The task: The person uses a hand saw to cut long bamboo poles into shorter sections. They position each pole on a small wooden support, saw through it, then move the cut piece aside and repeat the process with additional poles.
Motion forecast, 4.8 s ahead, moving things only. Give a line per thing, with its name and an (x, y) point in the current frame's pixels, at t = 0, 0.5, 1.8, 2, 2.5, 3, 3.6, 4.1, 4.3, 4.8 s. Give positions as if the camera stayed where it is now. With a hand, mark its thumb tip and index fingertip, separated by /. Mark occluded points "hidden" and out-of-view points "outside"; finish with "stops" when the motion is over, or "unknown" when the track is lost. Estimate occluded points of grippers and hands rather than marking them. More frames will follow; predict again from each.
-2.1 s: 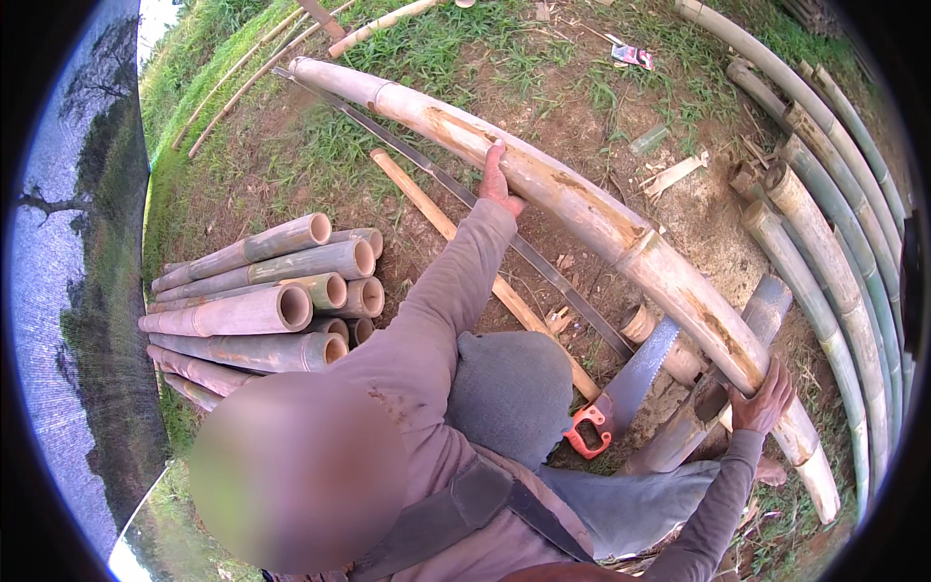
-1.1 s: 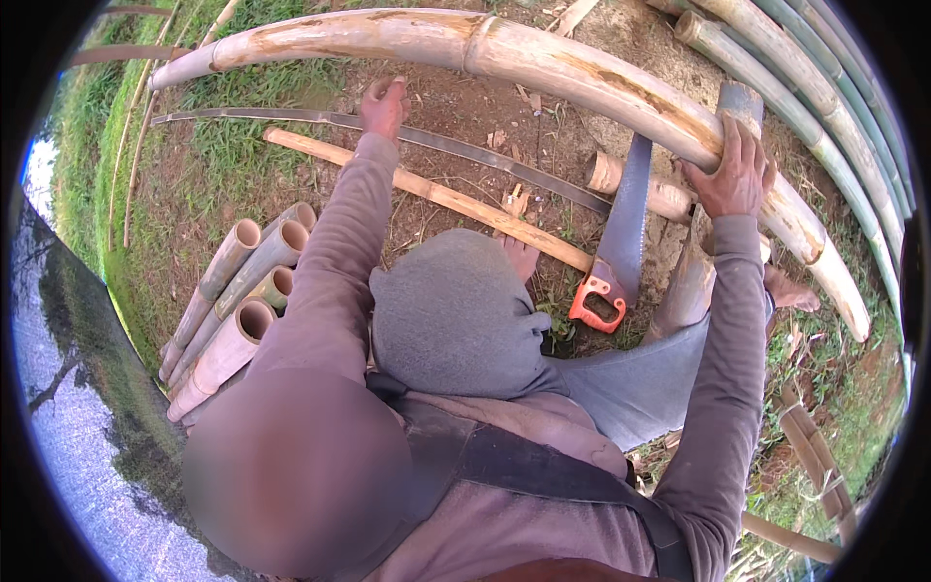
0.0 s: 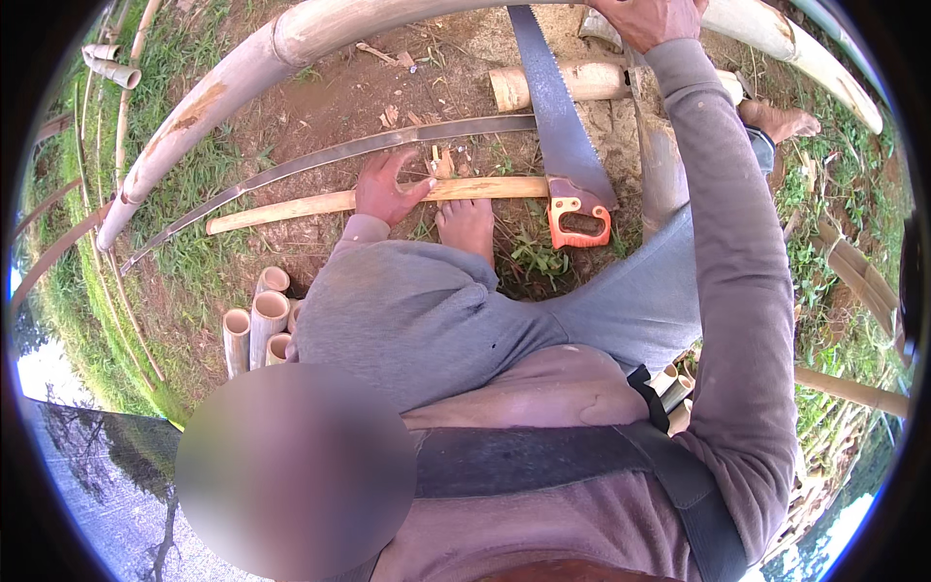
thick pale bamboo pole with brown scars: (320, 25) (323, 51) (333, 66) stops
long thin bamboo strip: (332, 153) (332, 153) (314, 191) (327, 172) (332, 138) (339, 128) (331, 129) (340, 113) (364, 121) (339, 127)
tan wooden stick: (349, 201) (348, 228) (266, 278) stops
left hand: (428, 181)/(414, 153) (409, 229)/(394, 203) (350, 193)/(353, 168) (367, 186)/(362, 159) (389, 145)/(380, 124) (405, 134)/(397, 117) (416, 116)/(399, 81) (456, 95)/(451, 55) (468, 137)/(464, 94) (411, 144)/(405, 104)
right hand: outside (570, 12)/outside (465, 195)/(436, 136) (486, 165)/(457, 122) (517, 120)/(487, 85) (535, 113)/(511, 75) (544, 88)/(520, 46) (603, 159)/(630, 118) (602, 112)/(600, 66) (533, 103)/(529, 66)

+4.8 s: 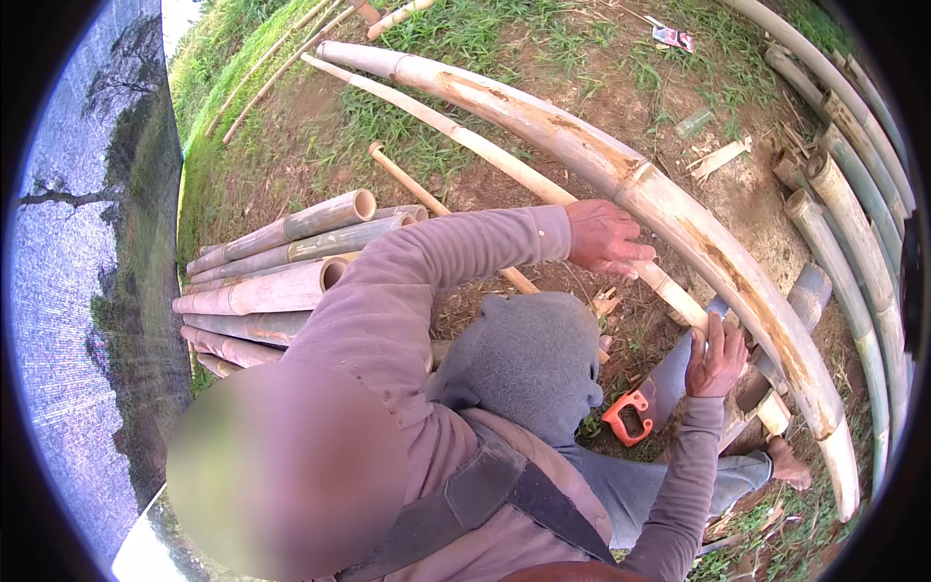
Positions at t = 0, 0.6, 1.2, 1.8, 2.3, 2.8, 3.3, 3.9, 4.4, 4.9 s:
long thin bamboo strip: (556, 195) (563, 197) (606, 177) (689, 219) (693, 221) (686, 212) (687, 214) (685, 219) (684, 219) (564, 271)
hand saw with orange handle: (662, 383) (662, 383) (662, 383) (659, 358) (672, 497) (766, 467) (761, 441) (739, 447) (729, 453) (773, 423)
left hand: (627, 279)/(649, 257) (637, 287)/(658, 265) (669, 248)/(685, 226) (657, 207)/(677, 191) (655, 200)/(675, 184) (662, 207)/(678, 189) (663, 210)/(680, 194) (662, 216)/(681, 201) (663, 217)/(679, 200) (643, 257)/(670, 228)
right hand: (695, 331)/(715, 311) (699, 341)/(721, 324) (722, 332)/(751, 317) (602, 406)/(606, 403) (622, 530)/(641, 521) (712, 485)/(724, 485) (708, 451)/(738, 456) (690, 468)/(716, 466) (679, 473)/(706, 475) (722, 437)/(747, 439)

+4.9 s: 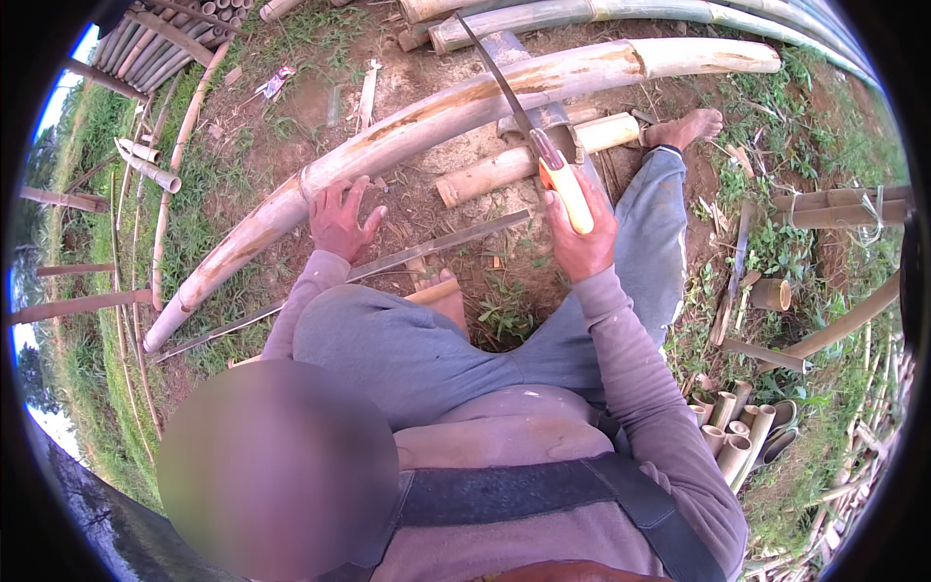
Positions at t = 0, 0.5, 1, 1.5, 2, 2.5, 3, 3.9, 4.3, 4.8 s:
hand saw with orange handle: (534, 134) (557, 186) (513, 108) (538, 143) (540, 147) (540, 147) (548, 163) (547, 151) (532, 121) (526, 116)
left hand: (381, 211)/(365, 178) (369, 190)/(352, 138) (373, 183)/(355, 137) (369, 187)/(352, 138) (371, 187)/(352, 135) (372, 185)/(352, 134) (485, 99)/(460, 82) (495, 88)/(464, 85) stops
right hand: (550, 196)/(567, 167) (584, 269)/(602, 239) (550, 145)/(564, 126) (573, 208)/(586, 182) (574, 210)/(587, 186) (573, 205)/(589, 180) (577, 233)/(593, 205) (574, 224)/(590, 192) (557, 191)/(576, 160) (550, 175)/(566, 146)

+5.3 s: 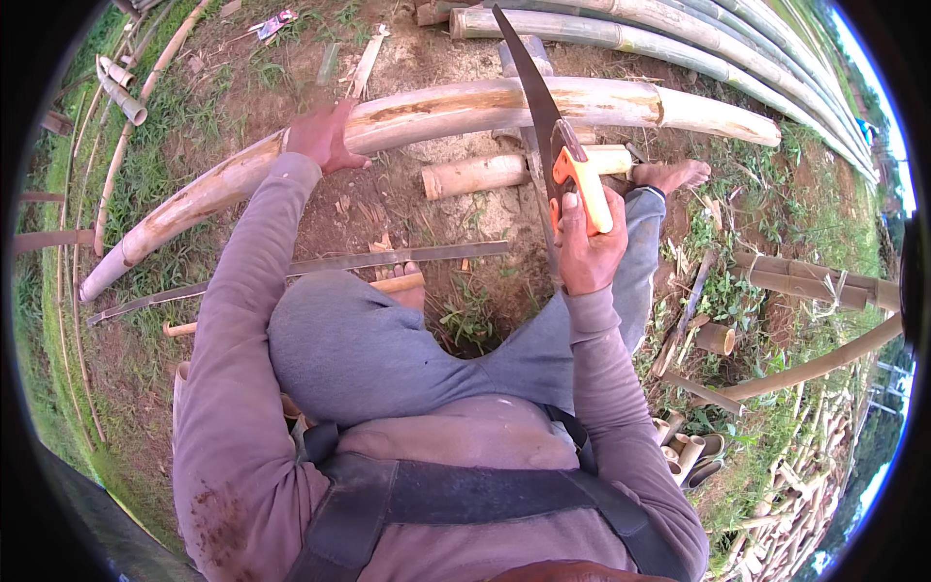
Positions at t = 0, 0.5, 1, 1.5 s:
hand saw with orange handle: (554, 135) (567, 237) (566, 225) (559, 187)
right hand: (564, 194)/(579, 182) (574, 312)/(578, 313) (574, 306)/(582, 307) (567, 260)/(572, 262)

